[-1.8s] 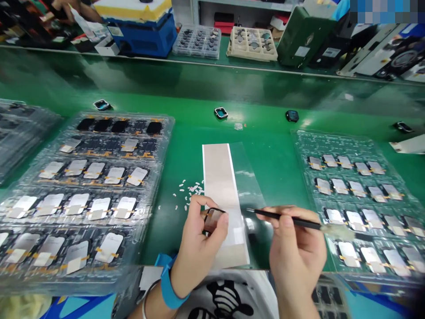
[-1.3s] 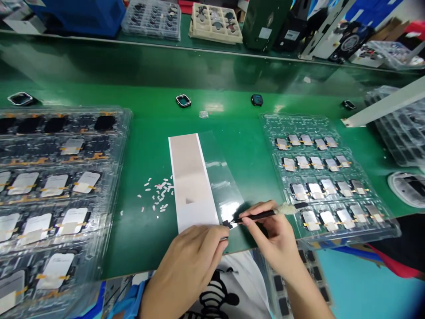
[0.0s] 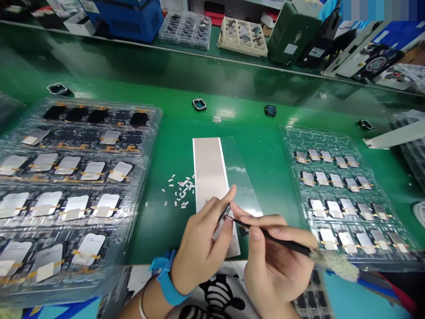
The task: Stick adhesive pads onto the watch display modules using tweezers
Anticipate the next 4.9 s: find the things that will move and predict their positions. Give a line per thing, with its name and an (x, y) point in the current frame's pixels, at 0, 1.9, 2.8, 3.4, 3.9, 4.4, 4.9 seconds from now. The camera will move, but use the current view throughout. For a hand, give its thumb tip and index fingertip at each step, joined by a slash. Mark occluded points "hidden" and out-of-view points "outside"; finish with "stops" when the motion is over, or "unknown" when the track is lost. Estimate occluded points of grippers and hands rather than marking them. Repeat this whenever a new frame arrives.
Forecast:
black tweezers with taped end: (299, 248) (296, 209) (291, 208) (216, 258) (217, 212) (214, 181) (219, 190)
watch display module: (224, 215) (59, 126) (72, 134) (78, 138) stops
watch display module: (97, 116) (97, 116) (96, 112) (181, 223) (186, 211) (184, 214) (183, 211)
left hand: (228, 216)/(237, 186) (55, 130)/(70, 123) (102, 104)/(97, 104) (189, 223)/(195, 220) (195, 210)/(200, 211) (186, 208)/(184, 210) (190, 208)/(188, 209)
right hand: (256, 226)/(274, 235) (261, 198)/(280, 204) (256, 200)/(273, 201) (207, 224)/(193, 219) (207, 197)/(198, 202) (184, 195)/(196, 198) (189, 206)/(196, 212)

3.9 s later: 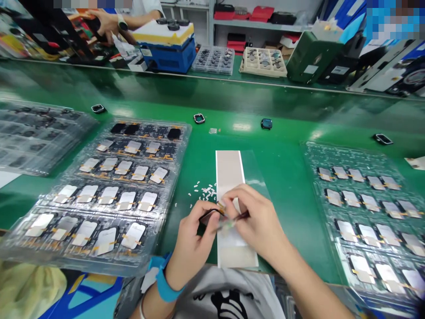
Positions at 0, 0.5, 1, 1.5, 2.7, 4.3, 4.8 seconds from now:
black tweezers with taped end: (238, 218) (236, 189) (241, 197) (241, 201) (262, 189) (289, 212) (288, 212)
watch display module: (211, 214) (209, 216) (209, 212) (209, 212) (216, 226) (227, 208) (228, 209)
left hand: (217, 214)/(222, 215) (211, 211)/(208, 213) (214, 211)/(211, 213) (211, 209)/(210, 211) (218, 229)/(222, 227) (227, 199)/(230, 200) (225, 201)/(229, 202)
right hand: (229, 203)/(221, 207) (209, 199)/(219, 203) (216, 207)/(219, 215) (216, 208)/(217, 215) (251, 191)/(240, 204) (265, 214)/(272, 212) (261, 205)/(267, 208)

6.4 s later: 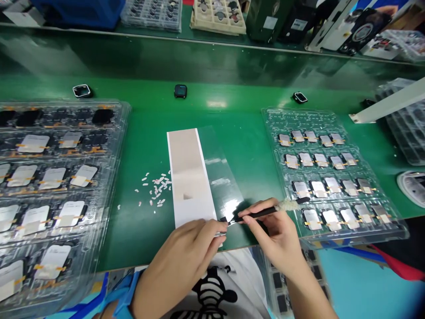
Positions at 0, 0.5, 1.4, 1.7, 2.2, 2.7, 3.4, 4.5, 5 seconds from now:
black tweezers with taped end: (269, 211) (269, 210) (268, 236) (262, 233) (259, 231) (257, 233) (254, 235) (256, 230) (261, 210)
watch display module: (220, 234) (220, 236) (201, 210) (200, 207) (199, 206) (200, 203) (200, 203) (202, 203) (57, 206)
left hand: (220, 237)/(226, 235) (221, 237)/(226, 237) (205, 211)/(218, 183) (206, 211)/(213, 180) (201, 211)/(211, 179) (200, 208)/(211, 178) (200, 211)/(212, 178) (200, 207)/(211, 175) (60, 202)/(68, 189)
right hand: (246, 220)/(249, 215) (246, 217)/(249, 214) (228, 219)/(240, 228) (222, 217)/(234, 225) (223, 216)/(233, 222) (219, 216)/(231, 221) (219, 215)/(226, 221) (218, 217)/(223, 220) unknown

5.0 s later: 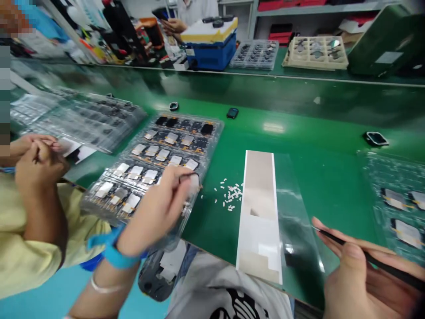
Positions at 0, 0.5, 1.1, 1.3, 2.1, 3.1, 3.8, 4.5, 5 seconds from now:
black tweezers with taped end: (367, 275) (365, 260) (383, 269) (361, 239) (282, 272) (257, 200) (272, 210) (271, 216) (338, 268)
watch display module: (191, 183) (201, 143) stops
watch display module: (207, 129) (207, 129) (207, 128) (212, 158) (242, 225) (232, 218) (230, 214) (230, 213) (252, 297)
left hand: (193, 182)/(195, 174) (200, 128)/(200, 129) (206, 131)/(206, 129) (210, 165)/(211, 168) (248, 225)/(248, 224) (235, 213)/(233, 215) (230, 212)/(230, 211) (235, 214)/(231, 211) (240, 281)/(258, 290)

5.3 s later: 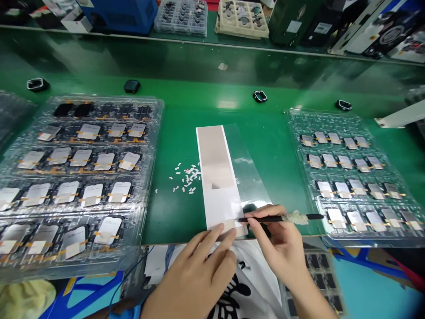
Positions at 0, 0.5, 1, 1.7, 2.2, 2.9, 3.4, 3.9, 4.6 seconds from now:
black tweezers with taped end: (279, 219) (276, 217) (300, 218) (293, 213) (293, 213) (298, 206) (293, 238) (303, 215) (311, 210)
watch display module: (222, 247) (219, 225) (215, 205) (222, 205) (223, 205) (221, 206) (233, 251) (250, 238) (245, 227)
beige adhesive pad: (230, 227) (229, 226) (230, 209) (226, 207) (227, 207) hidden hidden hidden hidden
small black adhesive pad: hidden hidden hidden hidden hidden hidden (252, 214) (253, 214) (262, 211)
left hand: (223, 261)/(229, 259) (234, 271)/(237, 259) (218, 205)/(220, 207) (217, 197)/(225, 198) (218, 197)/(225, 198) (227, 201)/(220, 204) (234, 255)/(241, 252) (245, 239)/(249, 245) (244, 227)/(251, 227)
right hand: (250, 221)/(250, 219) (251, 219)/(253, 220) (272, 209)/(281, 213) (261, 205)/(273, 208) (262, 205)/(273, 208) (272, 201)/(282, 202) (268, 237)/(272, 235) (275, 215)/(278, 212) (283, 208)/(289, 208)

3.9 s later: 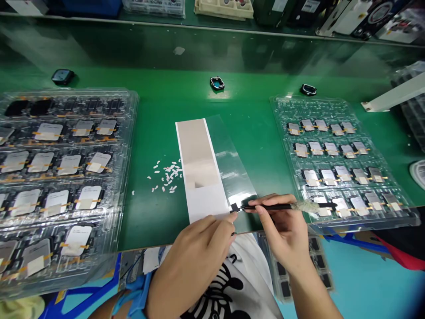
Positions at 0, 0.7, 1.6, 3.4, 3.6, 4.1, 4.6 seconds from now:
black tweezers with taped end: (286, 206) (294, 201) (281, 229) (302, 162) (285, 159) (266, 159) (279, 162)
watch display module: (232, 234) (228, 223) (207, 202) (33, 85) (46, 92) (65, 100) (65, 100)
watch display module: (41, 107) (41, 107) (41, 107) hidden hidden hidden (19, 94)
small black adhesive pad: (236, 209) (246, 205) hidden hidden hidden hidden hidden
left hand: (227, 235)/(232, 241) (228, 222)/(235, 222) (213, 203)/(220, 171) (25, 83)/(52, 90) (48, 87)/(61, 94) (52, 100)/(44, 95) (35, 83)/(29, 83)
right hand: (259, 208)/(261, 205) (267, 201)/(272, 201) (238, 210)/(254, 219) (261, 162)/(277, 159) (242, 158)/(257, 160) (238, 159)/(237, 161) (240, 158)/(242, 167)

